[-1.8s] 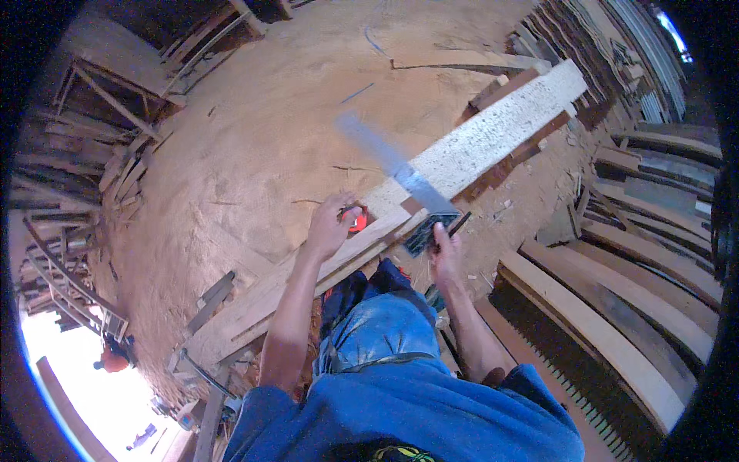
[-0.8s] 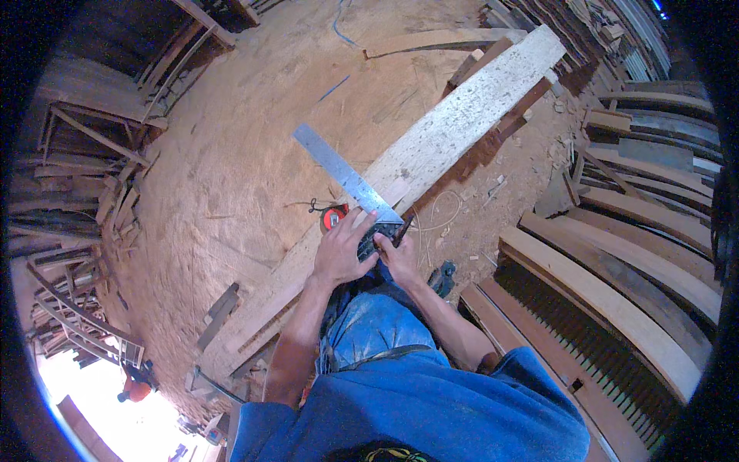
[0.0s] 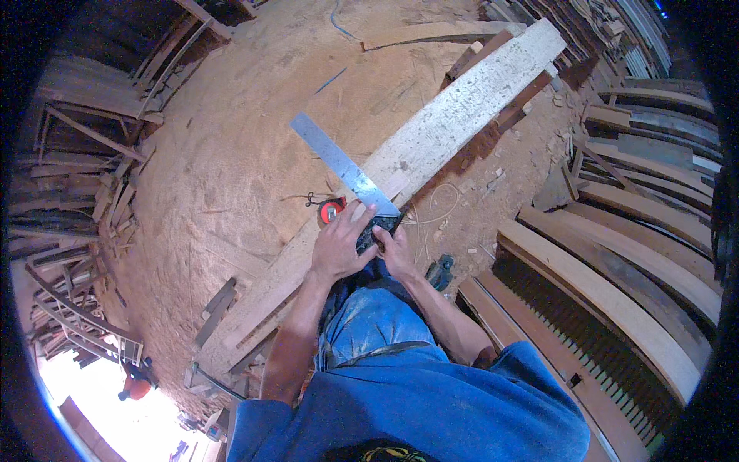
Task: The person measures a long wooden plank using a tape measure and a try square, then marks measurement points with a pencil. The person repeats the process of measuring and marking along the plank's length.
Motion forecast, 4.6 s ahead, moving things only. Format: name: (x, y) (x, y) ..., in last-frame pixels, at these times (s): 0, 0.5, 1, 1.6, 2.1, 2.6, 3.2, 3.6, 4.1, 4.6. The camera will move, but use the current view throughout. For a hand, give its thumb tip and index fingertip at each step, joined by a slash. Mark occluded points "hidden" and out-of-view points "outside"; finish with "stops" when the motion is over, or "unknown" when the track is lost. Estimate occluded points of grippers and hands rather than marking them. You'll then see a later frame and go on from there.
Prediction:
steel try square with black handle: (358, 179) (357, 180) (356, 175) (357, 174) (357, 175) (320, 218) (337, 256) (338, 255) (343, 256) (344, 256)
black pencil: (400, 223) (397, 224) (444, 193) (415, 188) (443, 204) (472, 214) (429, 191) stops
left hand: (375, 248)/(373, 205) (375, 248)/(374, 204) (377, 244)/(374, 204) (379, 243)/(374, 204) (379, 239)/(375, 206) (321, 264)/(305, 261) (309, 284)/(296, 282) (311, 285)/(285, 284) (311, 292)/(285, 295) (309, 296)/(287, 300)
right hand: (373, 229)/(373, 218) (374, 226)/(373, 219) (422, 191)/(415, 200) (399, 186)/(398, 181) (428, 202)/(428, 204) (453, 202)/(453, 206) (411, 197)/(413, 206) (403, 193)/(404, 203) stops

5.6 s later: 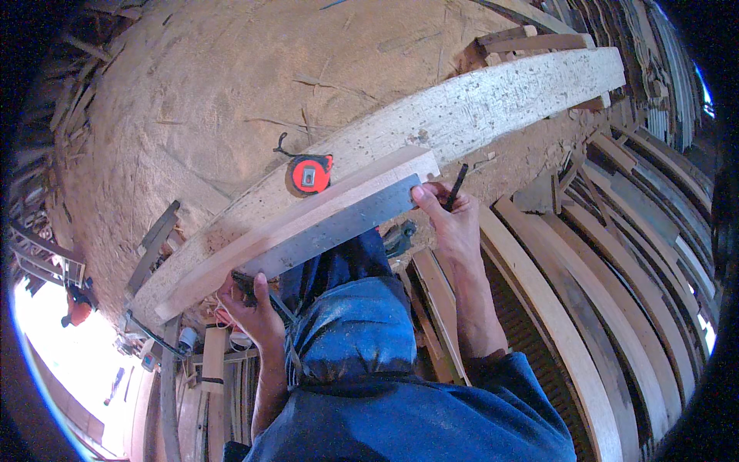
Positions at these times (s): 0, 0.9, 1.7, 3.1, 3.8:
steel try square with black handle: (316, 238) (317, 237) (317, 238) (317, 239) (344, 222)
black pencil: (456, 188) (509, 183) (459, 149) (458, 149) (413, 250)
left hand: (259, 276)/(233, 272) (259, 275)/(233, 273) (259, 275)/(229, 271) (258, 274)/(229, 274) (323, 225)/(287, 178)
right hand: (414, 191)/(414, 191) (492, 164)/(458, 177) (413, 163)/(415, 153) (414, 163)/(419, 158) (402, 249)/(395, 243)

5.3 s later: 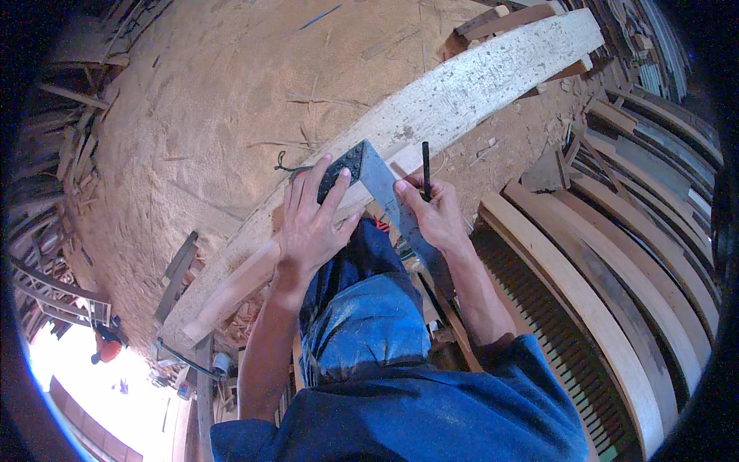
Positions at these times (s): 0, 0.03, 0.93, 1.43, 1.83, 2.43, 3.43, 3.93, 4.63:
steel try square with black handle: (387, 193) (387, 193) (389, 196) (391, 197) (398, 194) (443, 95) (440, 106) stops
red tape measure: (299, 174) (299, 174) (299, 174) (299, 174) (306, 178) (314, 182) (195, 224) (256, 318) (294, 329)
black pencil: (426, 172) (426, 172) (426, 181) (454, 196) (439, 219) (461, 132) (413, 198) (412, 186) (342, 279)
left hand: (352, 214)/(346, 172) (352, 214)/(346, 171) (354, 212)/(347, 171) (354, 214)/(347, 172) (352, 205)/(327, 158) (316, 195)/(316, 162) (178, 216)/(197, 205) (226, 296)/(247, 280) (315, 315)/(299, 307)
right hand: (397, 185)/(397, 191) (397, 185)/(396, 190) (407, 168)/(404, 161) (424, 183)/(424, 186) (419, 224)/(415, 218) (453, 134)/(464, 115) (399, 197)/(409, 160) (397, 198)/(391, 165) (329, 313)/(329, 281)

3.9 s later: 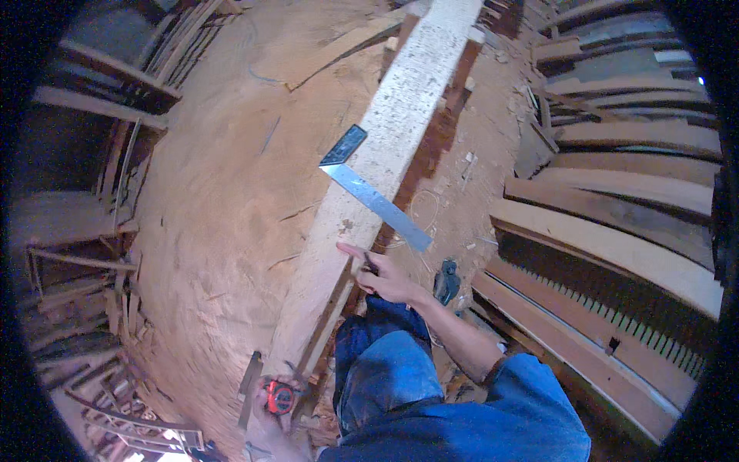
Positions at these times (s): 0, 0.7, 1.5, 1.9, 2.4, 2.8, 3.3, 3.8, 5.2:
red tape measure: (279, 396) (328, 389) (275, 407) (271, 404) (271, 403) (272, 401) (292, 408) hidden hidden
black pencil: (371, 264) (336, 356) (360, 221) (353, 224) (352, 223) (353, 220) (359, 234) (303, 377) (262, 330)
left hand: (259, 387)/(275, 374) (337, 387)/(326, 384) (275, 402)/(274, 408) (274, 400)/(273, 405) (273, 399)/(273, 404) (273, 398)/(273, 404) (297, 402)/(295, 406) (322, 388)/(330, 391) (340, 394)/(345, 393)
right hand: (362, 280)/(347, 256) (334, 382)/(330, 360) (357, 243)/(372, 218) (352, 246)/(368, 222) (355, 246)/(370, 224) (353, 245)/(369, 222) (360, 267)/(368, 246) (307, 387)/(295, 376) (246, 332)/(265, 335)

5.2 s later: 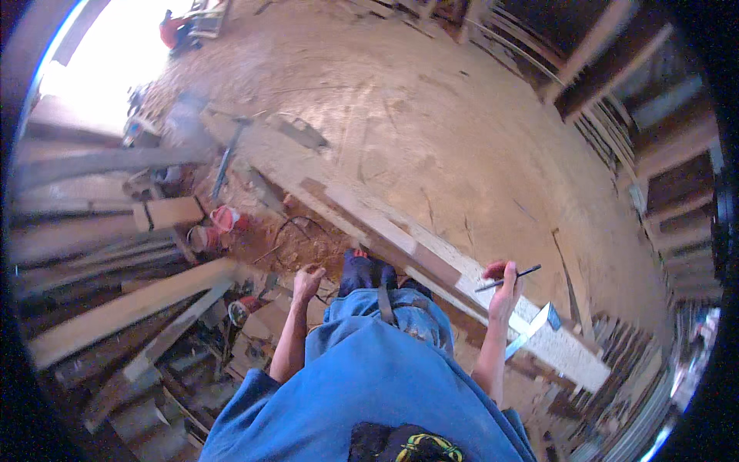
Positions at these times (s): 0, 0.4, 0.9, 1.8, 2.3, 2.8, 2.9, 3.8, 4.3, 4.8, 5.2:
red tape measure: hidden (321, 181) (374, 187) (379, 187) stops
black pencil: (508, 278) (499, 292) (481, 288) (462, 271) stops
left hand: (322, 270)/(316, 271) (334, 186)/(320, 168) (377, 192)/(374, 170) (381, 197)/(375, 174) stops
right hand: (511, 265)/(490, 268) (494, 277)/(487, 276) (464, 270)/(464, 274) (442, 255)/(450, 265) stops

